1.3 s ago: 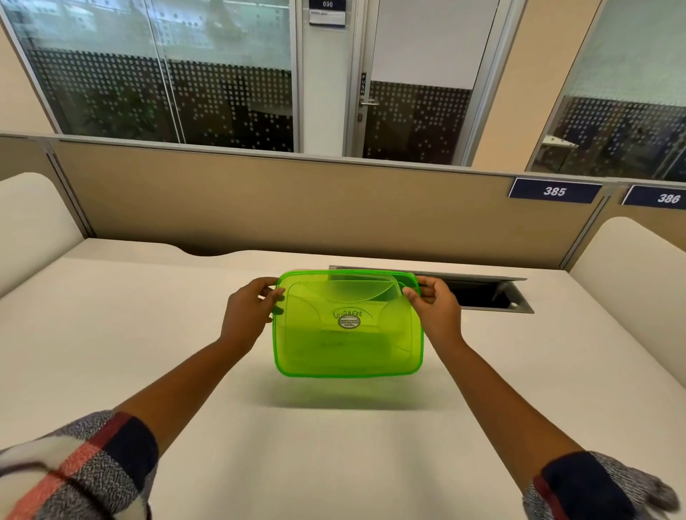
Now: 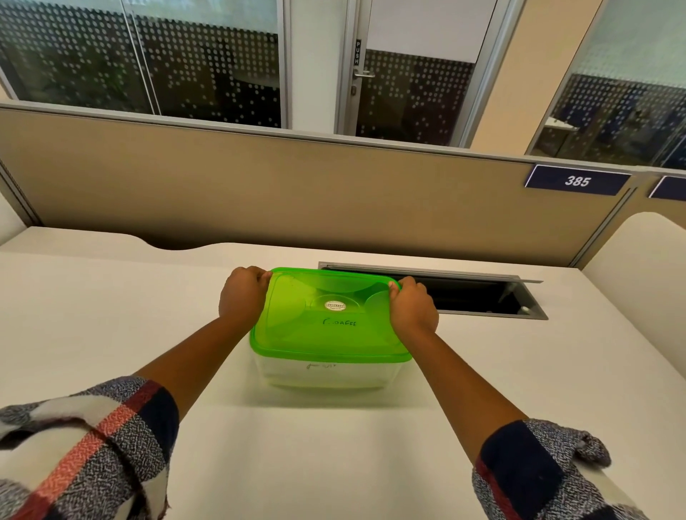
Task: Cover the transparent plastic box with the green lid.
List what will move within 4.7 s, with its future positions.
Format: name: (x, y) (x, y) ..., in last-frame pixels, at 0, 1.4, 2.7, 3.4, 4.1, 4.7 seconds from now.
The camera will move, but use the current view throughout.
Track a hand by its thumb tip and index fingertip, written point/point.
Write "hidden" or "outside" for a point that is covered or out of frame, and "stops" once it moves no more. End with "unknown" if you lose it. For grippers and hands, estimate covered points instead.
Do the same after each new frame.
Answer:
left hand: (266, 268)/(263, 276) (278, 255)/(261, 270) (277, 254)/(261, 264) (272, 253)/(249, 262) (261, 292)/(244, 309) (265, 282)/(250, 298)
right hand: (395, 281)/(405, 286) (396, 282)/(404, 286) (394, 279)/(401, 279) (393, 281)/(404, 296) (412, 303)/(411, 334) (415, 304)/(412, 333)

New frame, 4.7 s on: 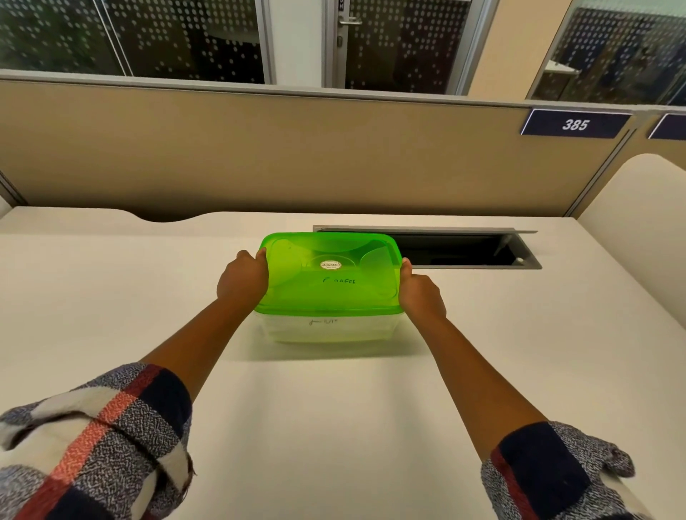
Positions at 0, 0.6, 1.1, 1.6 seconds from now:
left hand: (259, 246)/(246, 264) (259, 244)/(245, 262) (262, 254)/(244, 279) (243, 274)/(244, 273)

